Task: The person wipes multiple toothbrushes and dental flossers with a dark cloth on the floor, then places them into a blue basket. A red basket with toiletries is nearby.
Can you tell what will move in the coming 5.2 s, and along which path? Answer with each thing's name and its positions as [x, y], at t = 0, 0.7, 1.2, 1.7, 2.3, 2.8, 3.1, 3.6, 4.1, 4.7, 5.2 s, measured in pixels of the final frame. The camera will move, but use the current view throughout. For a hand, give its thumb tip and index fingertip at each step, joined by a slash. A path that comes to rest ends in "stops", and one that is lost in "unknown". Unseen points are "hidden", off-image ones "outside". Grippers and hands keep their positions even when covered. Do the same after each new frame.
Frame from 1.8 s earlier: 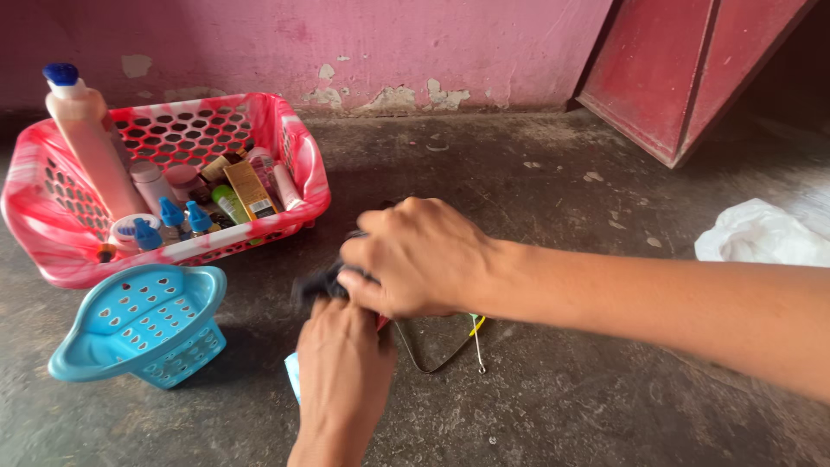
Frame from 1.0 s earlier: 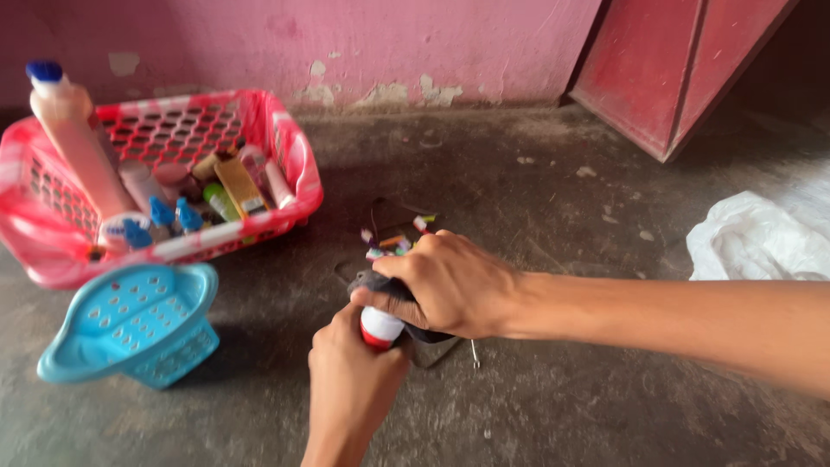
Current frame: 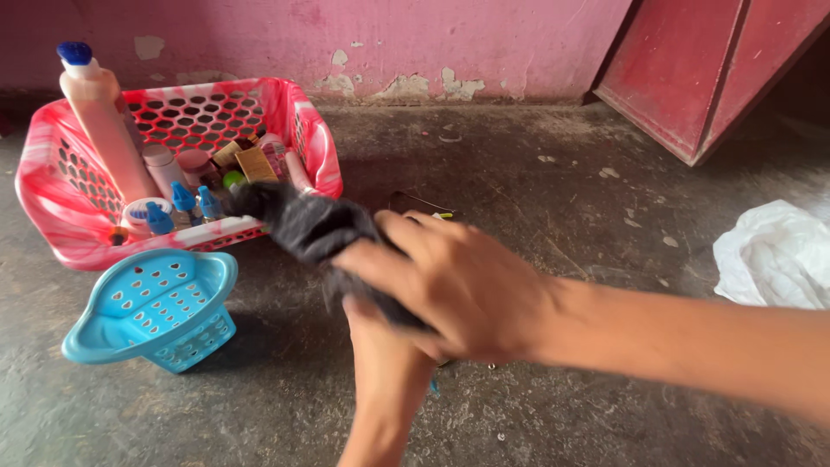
dark cloth: [324, 233] [403, 280] [375, 321] [389, 285] [339, 312] [309, 283] [362, 345] [346, 293] [405, 266] [339, 214] [360, 231]
toothpaste tube: [410, 355] [408, 319] [311, 310] [361, 319] [318, 336] [274, 318] [241, 305] [222, 265] [198, 213] [28, 264] [96, 291]
left hand: [440, 288]/[416, 266] [416, 326]/[399, 323] [269, 301]/[319, 277] [336, 316]/[391, 287] [251, 330]/[306, 287] [295, 308]/[358, 257] [198, 311]/[250, 262] [404, 313]/[396, 280] [255, 215]/[244, 198] [47, 247]/outside [121, 289]/[77, 277]
right hand: [348, 311]/[345, 264] [394, 285]/[403, 282] [364, 374]/[356, 299] [389, 318]/[388, 289] [368, 323]/[382, 318] [324, 298]/[326, 267] [397, 398]/[385, 352] [355, 301]/[320, 262] [371, 227]/[389, 224] [313, 160]/[308, 190] [327, 184]/[326, 211]

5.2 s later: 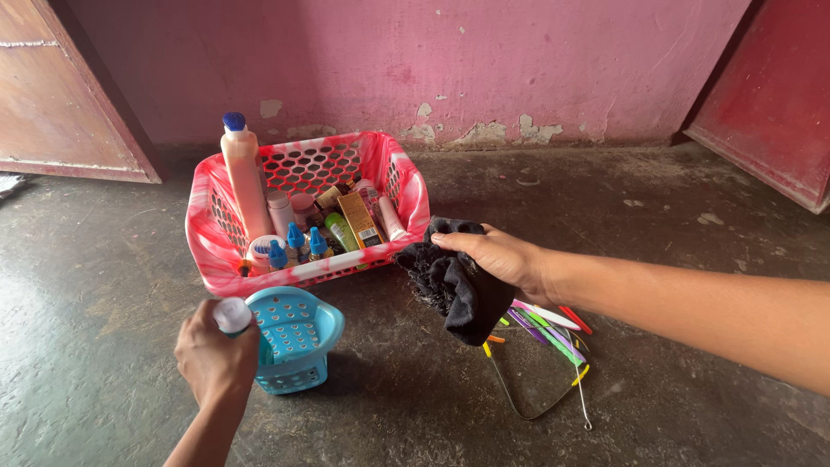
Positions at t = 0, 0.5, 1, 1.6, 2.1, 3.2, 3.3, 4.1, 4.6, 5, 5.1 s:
dark cloth: [460, 283] [469, 296] [526, 284] [683, 328] [659, 349] [533, 282] [540, 253] [554, 278] [425, 297] [452, 361] [470, 347]
toothpaste tube: [237, 322] [231, 339] [266, 337] stops
yellow-handled tongue cleaner: [532, 402] [532, 402] [532, 402] [532, 402] [522, 396] [496, 306] [478, 234] [373, 282] [333, 245] [214, 291] [182, 321]
left hand: [252, 321]/[222, 308] [256, 323]/[208, 324] [345, 287]/[302, 260] [536, 407]/[554, 374] [509, 430]/[525, 413] [478, 273]/[466, 296] [455, 234]/[456, 267] [353, 224]/[378, 223] [373, 207]/[402, 217] [223, 186]/[249, 222] [219, 237]/[221, 270]
right hand: [433, 239]/[429, 262] [443, 255]/[431, 270] [510, 243]/[498, 262] [680, 285]/[665, 298] [652, 309]/[664, 314] [522, 294]/[506, 250] [515, 247]/[513, 237] [537, 234]/[539, 226] [403, 311]/[390, 261] [429, 371]/[431, 343] [442, 355]/[442, 329]

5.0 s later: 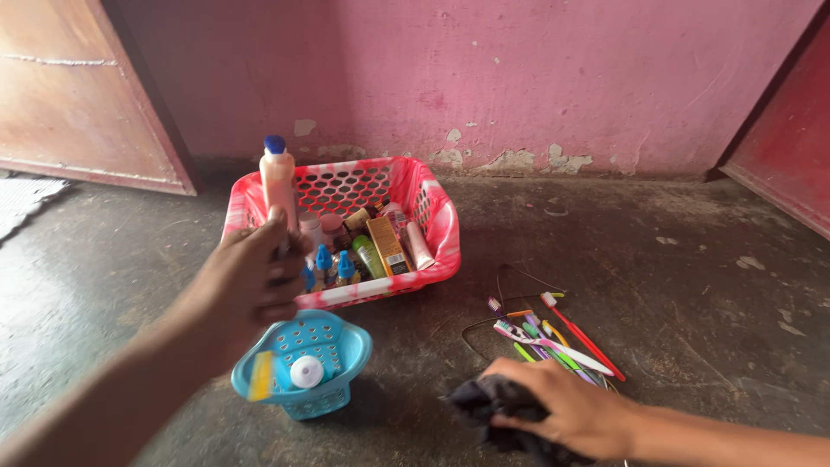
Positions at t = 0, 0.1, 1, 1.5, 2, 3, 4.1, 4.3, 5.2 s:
dark cloth: [506, 413] [524, 397] [475, 372] [599, 357] [707, 359] [734, 328] [646, 409] [682, 413] [609, 347]
yellow-handled tongue cleaner: [270, 324] [235, 354] [270, 375] hidden hidden hidden hidden hidden [366, 387]
plain steel tongue cleaner: [630, 437] [630, 437] [630, 437] [630, 437] [630, 437] [605, 295] [559, 260] [559, 327] [577, 298]
left hand: [286, 220]/[308, 256] [276, 269]/[276, 303] [248, 363]/[252, 352] [417, 339]/[434, 318] [565, 446]/[606, 430] [619, 289]/[629, 278] [530, 302]/[518, 262] [552, 342]/[567, 344] [570, 305]/[578, 341]
right hand: [483, 423]/[481, 390] [496, 405]/[491, 373] [455, 379]/[450, 352] [581, 361]/[574, 329] [697, 327]/[683, 332] [728, 289]/[704, 292] [596, 350]/[608, 370] [632, 353]/[636, 339] [591, 291]/[586, 297]

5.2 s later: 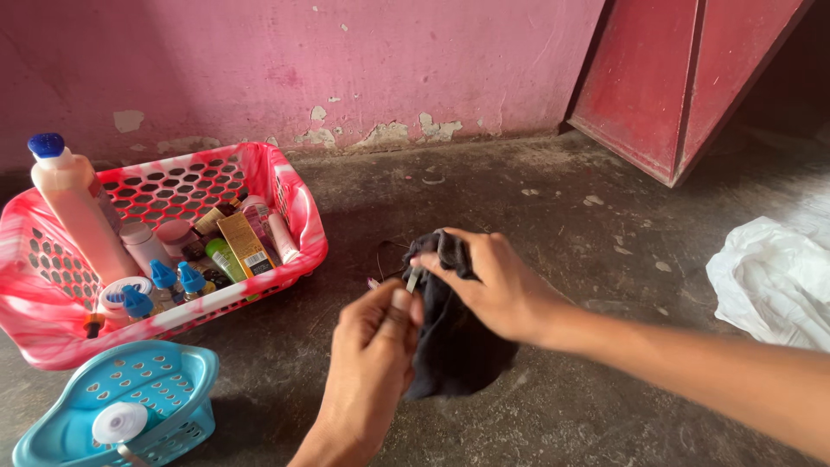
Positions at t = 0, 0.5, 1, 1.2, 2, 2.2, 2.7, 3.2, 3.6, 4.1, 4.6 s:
dark cloth: [451, 324] [460, 359] [492, 267] [369, 331] [423, 310] [388, 354] [407, 418] [470, 330] [411, 396] [420, 400] [442, 397]
plain steel tongue cleaner: [412, 282] [411, 362] [333, 272] [354, 259] [344, 290] [341, 296] [333, 310] [317, 300] [350, 309] [399, 322] [358, 312]
left hand: [402, 291]/[413, 328] [401, 328]/[399, 397] [316, 310]/[344, 302] [356, 316]/[368, 308] [339, 295]/[365, 317] [340, 292]/[371, 308] [310, 267]/[367, 275] [350, 352]/[368, 354] [376, 374]/[371, 389] [389, 345]/[376, 369] [323, 339]/[313, 366]
right hand: [427, 271]/[428, 276] [453, 374]/[438, 356] [511, 203]/[487, 221] [389, 373]/[355, 296] [412, 347]/[404, 263] [378, 360]/[366, 311] [428, 428]/[425, 402] [453, 302]/[441, 288] [425, 365]/[395, 332] [439, 366]/[413, 313] [418, 381]/[411, 344]

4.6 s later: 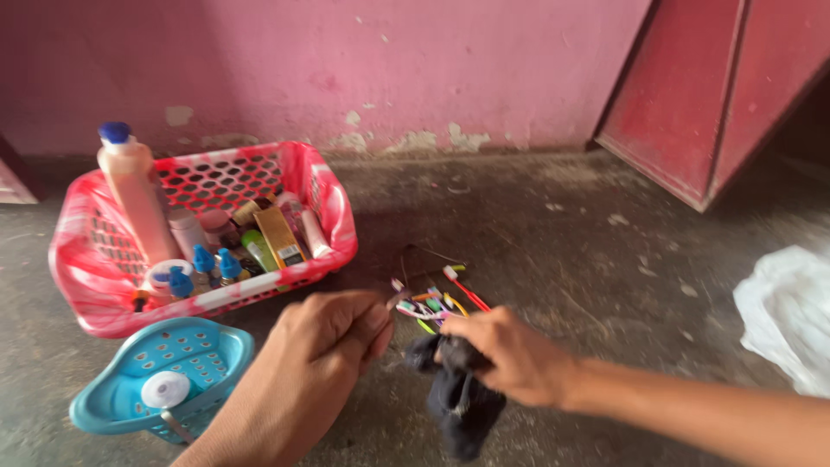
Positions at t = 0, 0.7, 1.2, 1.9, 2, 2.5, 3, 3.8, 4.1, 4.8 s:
dark cloth: [460, 393] [457, 433] stops
plain steel tongue cleaner: [392, 302] [157, 331] [150, 400] [172, 389] [182, 398] [258, 409] hidden hidden hidden [278, 387]
green toothbrush: [489, 339] [489, 339] [489, 339] [489, 339] [489, 339] [489, 339] [489, 339] [489, 339] [495, 335] [397, 393]
pink and white toothbrush: [425, 313] [425, 313] [425, 313] [425, 313] [425, 313] [425, 313] [425, 313] [425, 313] [425, 313] [374, 322]
left hand: [362, 323]/[351, 347] [156, 351]/[169, 361] [173, 357]/[192, 352] [184, 366]/[206, 371] [191, 370]/[212, 371] [241, 390]/[232, 381] [434, 383]/[421, 326] [463, 397]/[463, 362] [458, 405]/[457, 372] [377, 350]/[368, 346]
right hand: [445, 371]/[439, 336] [390, 399]/[380, 353] [376, 414]/[370, 378] [355, 416]/[352, 381] [352, 416]/[348, 382] [385, 395]/[380, 365] [485, 381]/[471, 347] [505, 376]/[513, 381] [518, 386]/[512, 374] [410, 449]/[407, 440]

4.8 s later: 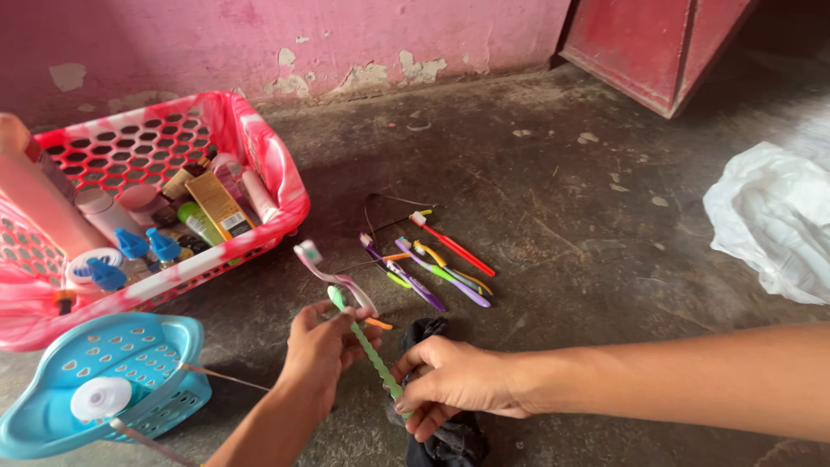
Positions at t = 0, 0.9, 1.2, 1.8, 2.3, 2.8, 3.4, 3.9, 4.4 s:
dark cloth: [444, 428] [442, 356] [379, 351] [372, 391] [362, 278] [398, 279] [377, 322] [428, 372] [428, 372]
green toothbrush: [371, 353] [384, 374] [390, 359] [313, 290] [392, 394] [383, 353] [89, 402] outside [23, 384]
pink and white toothbrush: [337, 279] [304, 271] stops
left hand: [348, 305]/[339, 302] [349, 308]/[360, 305] [339, 283]/[360, 279] [278, 244]/[291, 250] [400, 295]/[409, 300] [380, 280]/[388, 275] [196, 347]/[228, 269] outside outside
right hand: [394, 403]/[391, 392] [429, 348]/[418, 324] [357, 330]/[355, 262] [386, 389]/[385, 343] [359, 271]/[346, 249] [388, 244]/[393, 248] [378, 334]/[362, 300] [325, 372]/[320, 337] [315, 391]/[315, 362]

